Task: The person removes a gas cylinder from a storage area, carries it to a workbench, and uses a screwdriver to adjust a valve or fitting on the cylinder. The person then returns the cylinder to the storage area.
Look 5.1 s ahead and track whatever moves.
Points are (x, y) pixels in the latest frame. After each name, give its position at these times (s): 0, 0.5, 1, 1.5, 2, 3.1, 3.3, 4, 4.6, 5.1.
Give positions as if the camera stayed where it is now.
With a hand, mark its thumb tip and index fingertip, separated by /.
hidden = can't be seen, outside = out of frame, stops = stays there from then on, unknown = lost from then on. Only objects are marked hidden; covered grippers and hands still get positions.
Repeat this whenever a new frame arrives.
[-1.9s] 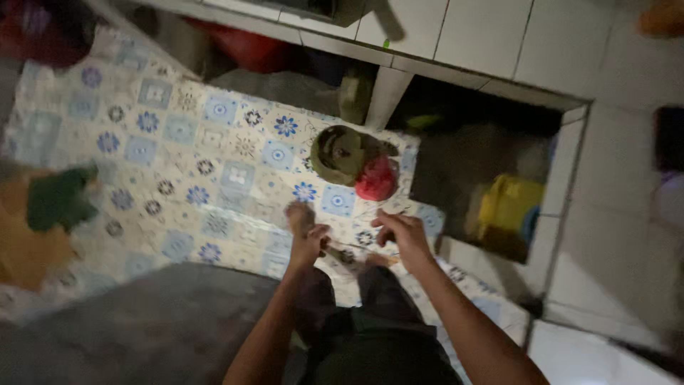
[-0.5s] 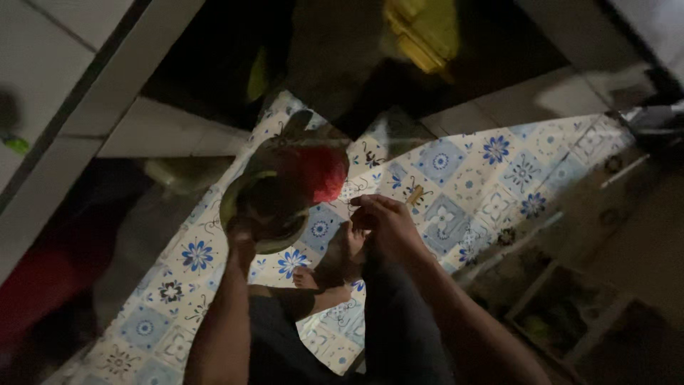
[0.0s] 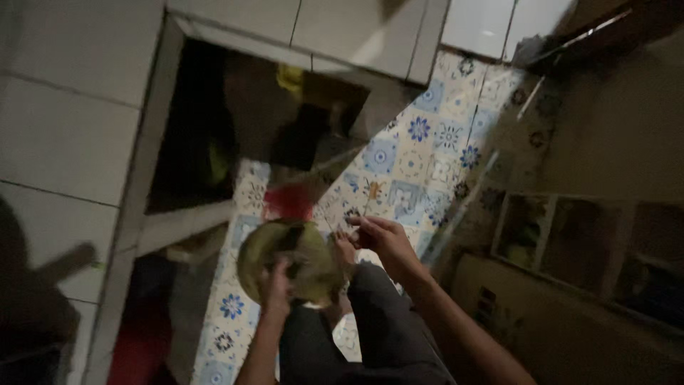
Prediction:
green gas cylinder: (289, 264) (413, 205) outside outside outside outside outside outside outside outside
left hand: (282, 260)/(276, 260) (413, 205)/(405, 202) outside/(592, 6) outside outside outside outside outside outside outside
right hand: (367, 221)/(357, 225) (518, 164)/(496, 168) outside/(668, 2) outside outside outside outside outside outside outside

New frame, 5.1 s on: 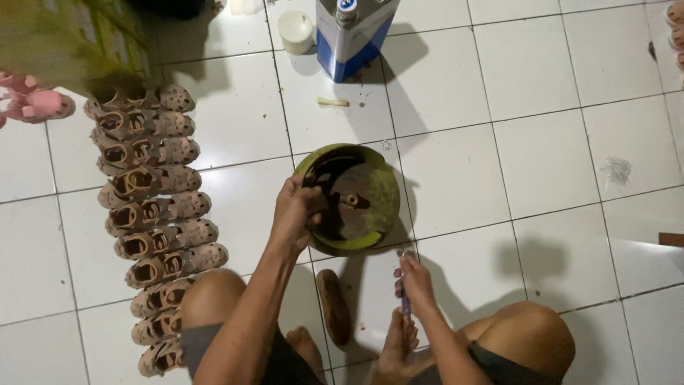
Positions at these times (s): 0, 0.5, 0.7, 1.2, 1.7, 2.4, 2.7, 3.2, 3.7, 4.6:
green gas cylinder: (346, 199) (349, 198) (353, 206) (362, 220) stops
screwdriver with purple and red handle: (405, 291) (412, 240) (415, 240) (422, 249) (408, 249) (398, 262) (398, 262) (393, 260) (393, 258) (389, 253)
left hand: (316, 188)/(310, 178) (316, 189)/(316, 177) (323, 211)/(314, 196) (341, 244)/(321, 222) (366, 240)/(363, 222) (368, 242)/(364, 223) (367, 243)/(363, 224) stops
right hand: (401, 258)/(397, 253) (408, 258)/(410, 232) (414, 254)/(416, 235) (427, 261)/(435, 244) (413, 263)/(419, 248) (401, 280)/(408, 261) (399, 280)/(405, 262) (396, 285)/(401, 269) (399, 286)/(400, 269) (403, 279)/(396, 265)

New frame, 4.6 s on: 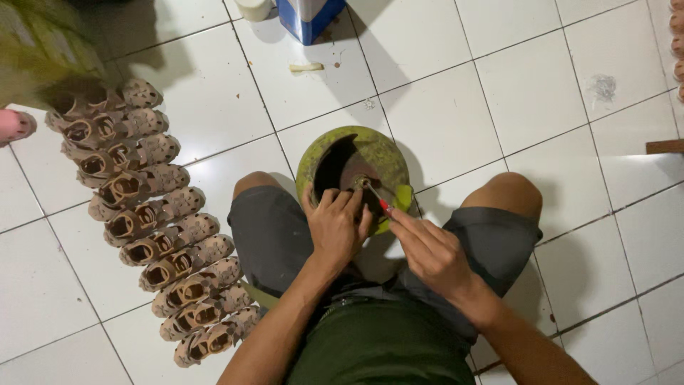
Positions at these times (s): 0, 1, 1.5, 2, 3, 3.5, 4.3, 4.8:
green gas cylinder: (354, 180) (347, 170) (348, 169) (338, 165) stops
screwdriver with purple and red handle: (387, 209) (373, 152) (376, 134) (364, 147) (383, 165) (383, 180) (373, 149) (377, 164)
left hand: (365, 204)/(359, 190) (359, 198)/(353, 173) (357, 198)/(352, 176) (344, 194)/(346, 172) (342, 183)/(339, 168) (345, 184)/(342, 166) (342, 190)/(344, 167) (344, 192)/(343, 168)
right hand: (404, 231)/(395, 219) (373, 167)/(366, 150) (371, 150)/(367, 143) (360, 156)/(355, 150) (373, 174)/(366, 161) (371, 189)/(365, 169) (362, 162)/(354, 154) (366, 178)/(358, 164)

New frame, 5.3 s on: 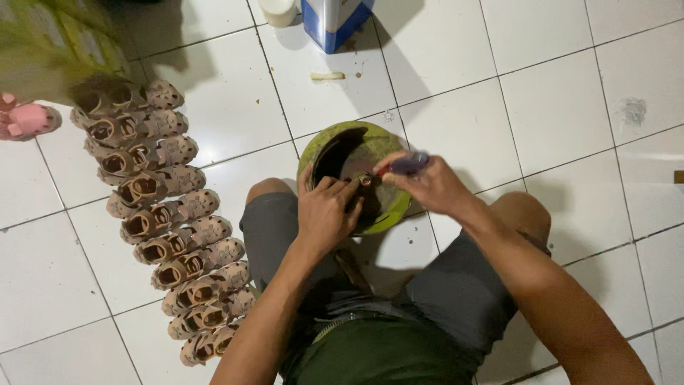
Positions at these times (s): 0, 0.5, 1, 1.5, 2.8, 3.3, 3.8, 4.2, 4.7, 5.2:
green gas cylinder: (355, 176) (355, 177) (355, 177) (355, 177) (354, 177) (348, 170) stops
screwdriver with purple and red handle: (394, 167) (390, 151) (397, 144) (388, 164) (383, 158) (376, 154) (392, 151) stops
left hand: (358, 201)/(356, 182) (359, 197)/(355, 182) (358, 184)/(353, 184) (351, 184)/(349, 183) (358, 189)/(358, 175) (346, 179)/(351, 169) (331, 165)/(319, 140) (342, 168)/(323, 146) (346, 170)/(324, 154) (345, 169)/(323, 155)
right hand: (384, 179)/(377, 174) (380, 162)/(374, 157) (390, 151)/(382, 148) (378, 172)/(374, 166) (375, 172)/(370, 165) (367, 170)/(363, 166) (382, 152)/(377, 148) (385, 148)/(378, 145) (393, 144)/(384, 144) (395, 143)/(385, 149)

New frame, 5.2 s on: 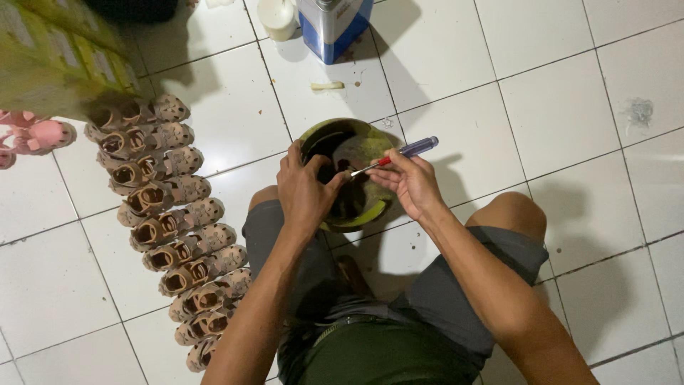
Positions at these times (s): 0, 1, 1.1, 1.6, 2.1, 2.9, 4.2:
green gas cylinder: (347, 174) (346, 173) (345, 174) (343, 174) (343, 174) (343, 174) (528, 316)
screwdriver with purple and red handle: (393, 157) (386, 172) (387, 172) (419, 167) (409, 209) (371, 230) (371, 230)
small red rubber seal ring: hidden hidden hidden (336, 174) (329, 214) hidden hidden
left hand: (347, 177)/(325, 164) (348, 181)/(348, 171) (348, 183)/(348, 172) (331, 181)/(331, 172) (325, 219)/(319, 212) (312, 224)/(315, 214) (494, 285)/(486, 276)
right hand: (396, 151)/(387, 157) (393, 163)/(382, 172) (394, 164)/(381, 173) (428, 161)/(416, 167) (407, 199)/(404, 200) (372, 163)/(366, 155) (503, 292)/(487, 298)

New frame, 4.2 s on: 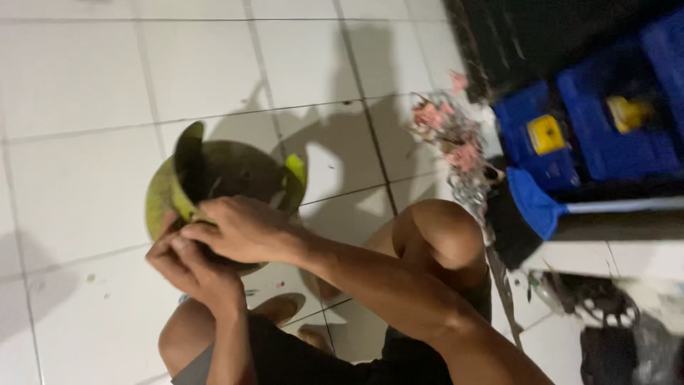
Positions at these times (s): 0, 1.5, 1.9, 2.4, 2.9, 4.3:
green gas cylinder: (224, 203) (476, 143) (463, 141) (463, 141) (463, 141) hidden
small red rubber seal ring: hidden hidden (430, 142) (366, 138) hidden hidden
left hand: (178, 242)/(180, 240) (440, 153)/(438, 150) (425, 143)/(427, 134) (377, 150)/(367, 131) unknown
right hand: (187, 232)/(208, 238) (459, 138)/(462, 148) (450, 126)/(441, 125) (380, 142)/(365, 134) unknown

